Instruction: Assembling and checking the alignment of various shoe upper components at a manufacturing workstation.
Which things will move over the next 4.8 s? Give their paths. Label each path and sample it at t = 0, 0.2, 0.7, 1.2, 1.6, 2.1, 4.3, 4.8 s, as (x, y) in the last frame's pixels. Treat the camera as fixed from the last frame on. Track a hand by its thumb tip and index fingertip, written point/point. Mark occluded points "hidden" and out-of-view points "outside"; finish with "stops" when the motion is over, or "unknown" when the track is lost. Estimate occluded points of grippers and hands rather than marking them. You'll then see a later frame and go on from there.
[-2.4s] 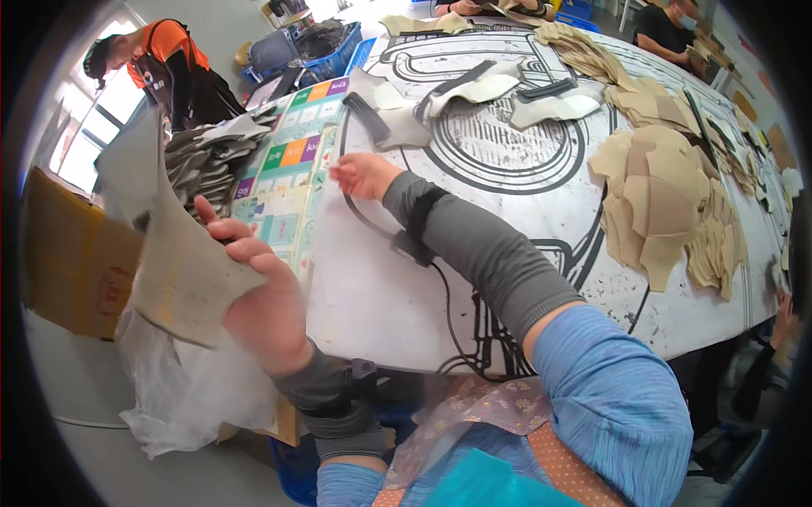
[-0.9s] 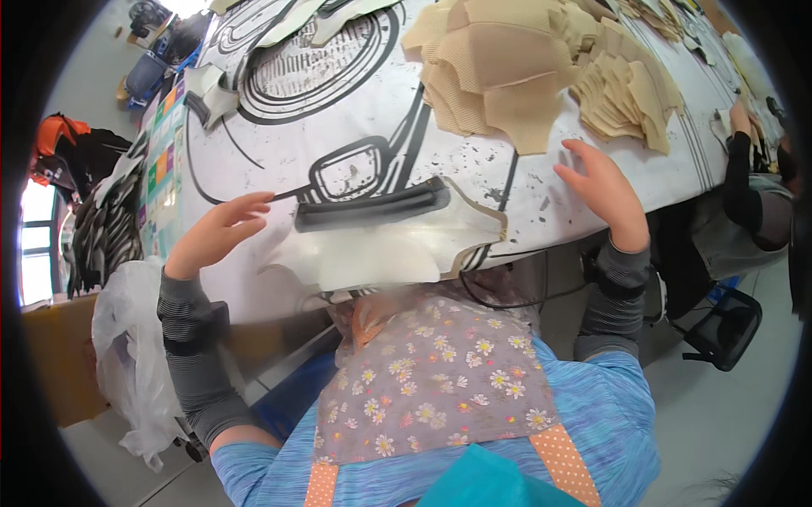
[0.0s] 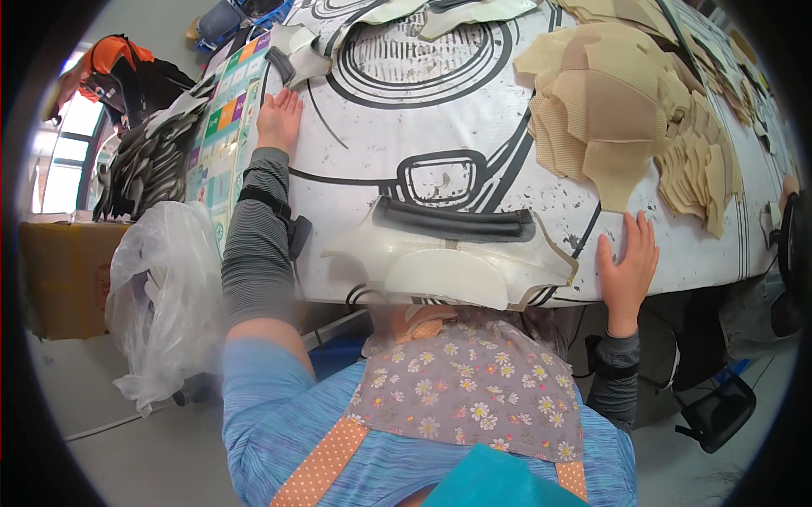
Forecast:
left hand: (266, 95)/(288, 89) (266, 93)/(289, 86) (263, 92)/(281, 83) (262, 91)/(273, 94) (218, 104)/(224, 113) unknown

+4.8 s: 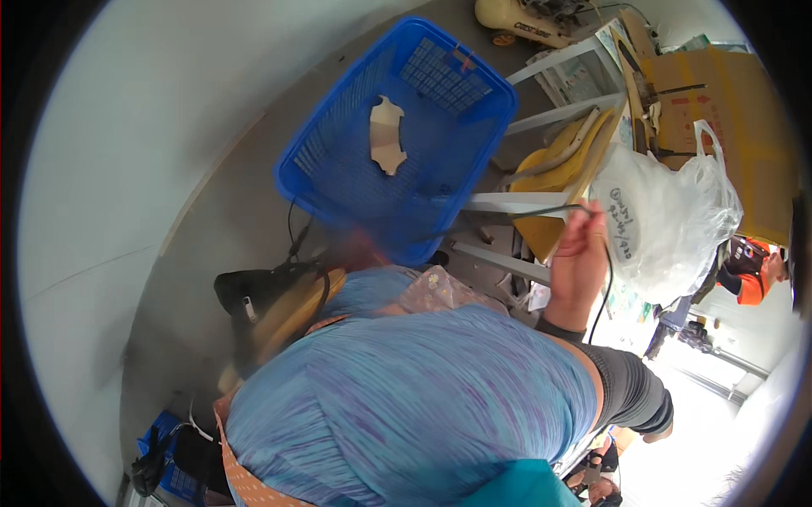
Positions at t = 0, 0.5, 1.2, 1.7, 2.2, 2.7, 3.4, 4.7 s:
curled white shoe upper with black foam collar: (607, 371) (607, 371) (607, 371) (607, 371) (602, 361) (603, 362) (598, 349) (598, 349)
left hand: (688, 411)/(691, 406) (652, 481)/(652, 483) (731, 414)/(726, 416) (639, 401)/(639, 395) (600, 356)/(604, 350) (615, 341)/(619, 334) (539, 384)/(544, 375) (492, 494)/(504, 493)
right hand: (605, 219)/(589, 203) (695, 369)/(700, 359) (557, 278)/(551, 275) (473, 374)/(479, 371) (425, 475)/(440, 468) outside outside outside

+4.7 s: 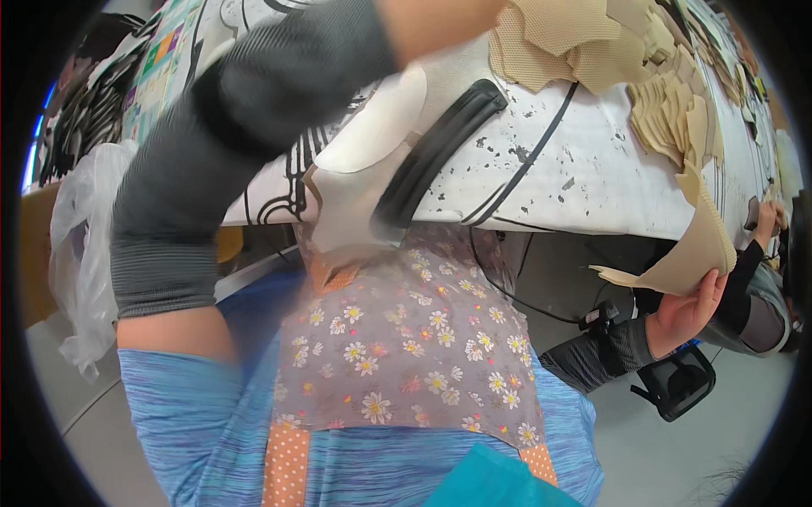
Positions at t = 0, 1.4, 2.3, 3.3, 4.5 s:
white shoe upper with black foam collar: (406, 139) (396, 158) stops
beige mesh lining with tan center panel: (691, 247) (342, 263) (379, 150) (391, 107) (388, 111)
left hand: (499, 36)/(483, 7) (326, 287)/(344, 267) (347, 148)/(367, 133) (336, 127)/(373, 113) (345, 129)/(386, 116)
right hand: (713, 280)/(719, 253) (536, 388)/(531, 352) (451, 136)/(452, 133) (475, 124)/(450, 113) (463, 128)/(439, 116)

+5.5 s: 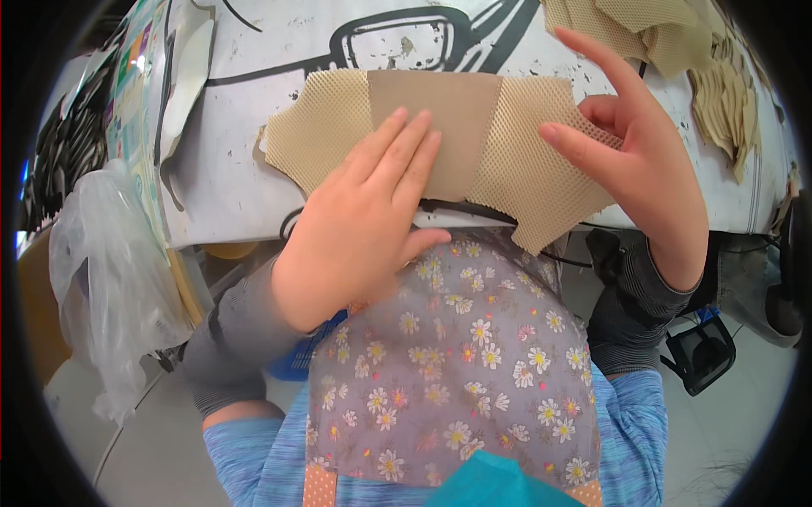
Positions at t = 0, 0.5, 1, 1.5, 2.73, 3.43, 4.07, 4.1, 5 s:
white shoe upper with black foam collar: (438, 146) (438, 146) (438, 146) (435, 151) (450, 173) (448, 170) (454, 174) (455, 173) (465, 158)
beige mesh lining with tan center panel: (431, 137) (430, 145) (431, 138) (430, 141) (444, 157) (445, 157) (444, 162) (445, 161) (452, 149)
left hand: (440, 236)/(438, 138) (470, 223)/(467, 122) (475, 222)/(468, 123) (489, 227)/(478, 111) (458, 229)/(500, 143) (472, 227)/(499, 121) (486, 229)/(517, 123) (487, 228)/(521, 126) (527, 208)/(500, 99)
right hand: (552, 136)/(550, 46) (592, 132)/(585, 80) (641, 122)/(630, 110) (595, 138)/(573, 133) (599, 146)/(582, 151) (624, 163)/(607, 171) (635, 174)/(605, 155) (635, 171)/(606, 151) (557, 247)/(535, 152)

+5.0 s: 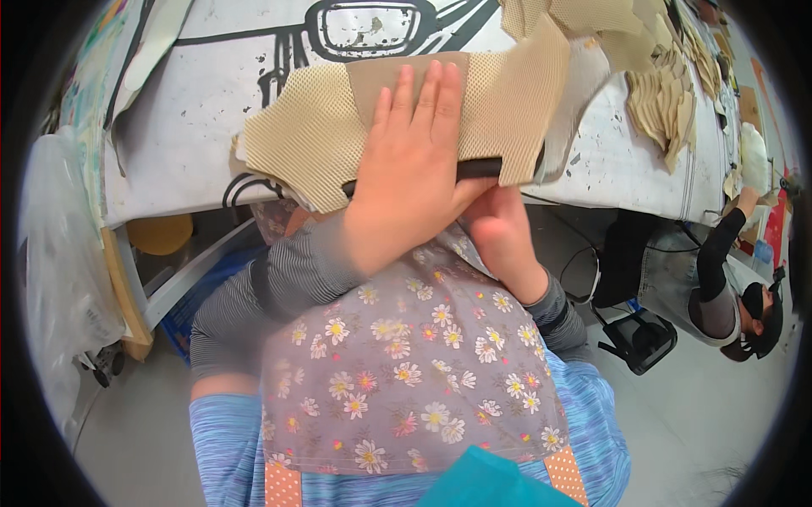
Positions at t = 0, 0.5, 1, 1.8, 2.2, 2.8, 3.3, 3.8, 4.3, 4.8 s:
white shoe upper with black foam collar: (419, 127) (443, 101) (410, 102) (399, 109) (388, 112) (384, 125) (387, 127) stops
beige mesh lining with tan center panel: (409, 117) (435, 97) (403, 113) (393, 119) (386, 121) (388, 129) stops
left hand: (473, 180)/(458, 74) (368, 137)/(357, 20) (379, 60)/(381, 11) (378, 39)/(383, 9) (383, 36)/(386, 12) (395, 39)/(403, 16) (402, 43)/(409, 15) (406, 18)/outside outside (365, 19)/(336, 16)
right hand: (513, 195)/(484, 125) (500, 95)/(498, 64) (445, 87)/(444, 46) (442, 75)/(431, 51) (431, 78)/(420, 54) (439, 68)/(431, 34) (461, 54)/(437, 19) (452, 53)/(433, 37) (455, 53)/(435, 32) (457, 49)/(437, 32)

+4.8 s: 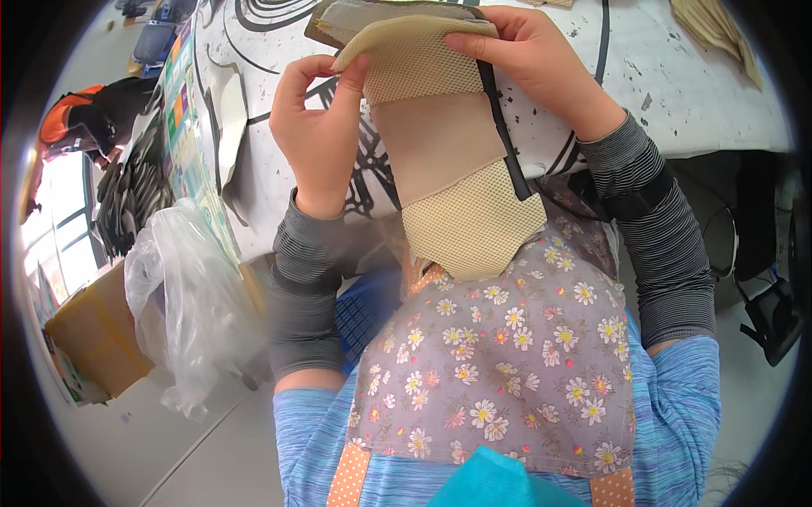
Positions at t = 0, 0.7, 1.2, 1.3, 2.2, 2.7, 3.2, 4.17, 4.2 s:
white shoe upper with black foam collar: (441, 137) (441, 137) (444, 136) (441, 138) (449, 136) (442, 110) (442, 127) (460, 119) (462, 118)
beige mesh lining with tan center panel: (435, 143) (436, 143) (437, 142) (436, 144) (443, 145) (435, 117) (438, 136) (455, 126) (458, 125)
left hand: (359, 61)/(339, 68) (354, 40)/(345, 43) (341, 26)/(339, 14) (367, 36)/(363, 13) (414, 64)/(408, 31) (368, 56)/(370, 24) (386, 84)/(388, 65) (402, 25)/(394, 10) (400, 23)/(394, 10)
right hand: (453, 42)/(431, 34) (457, 42)/(426, 19) (456, 43)/(427, 23) (456, 43)/(427, 23) (454, 46)/(439, 20) (452, 52)/(447, 32) (446, 85)/(434, 51) (455, 34)/(449, 23) (457, 31)/(451, 24)

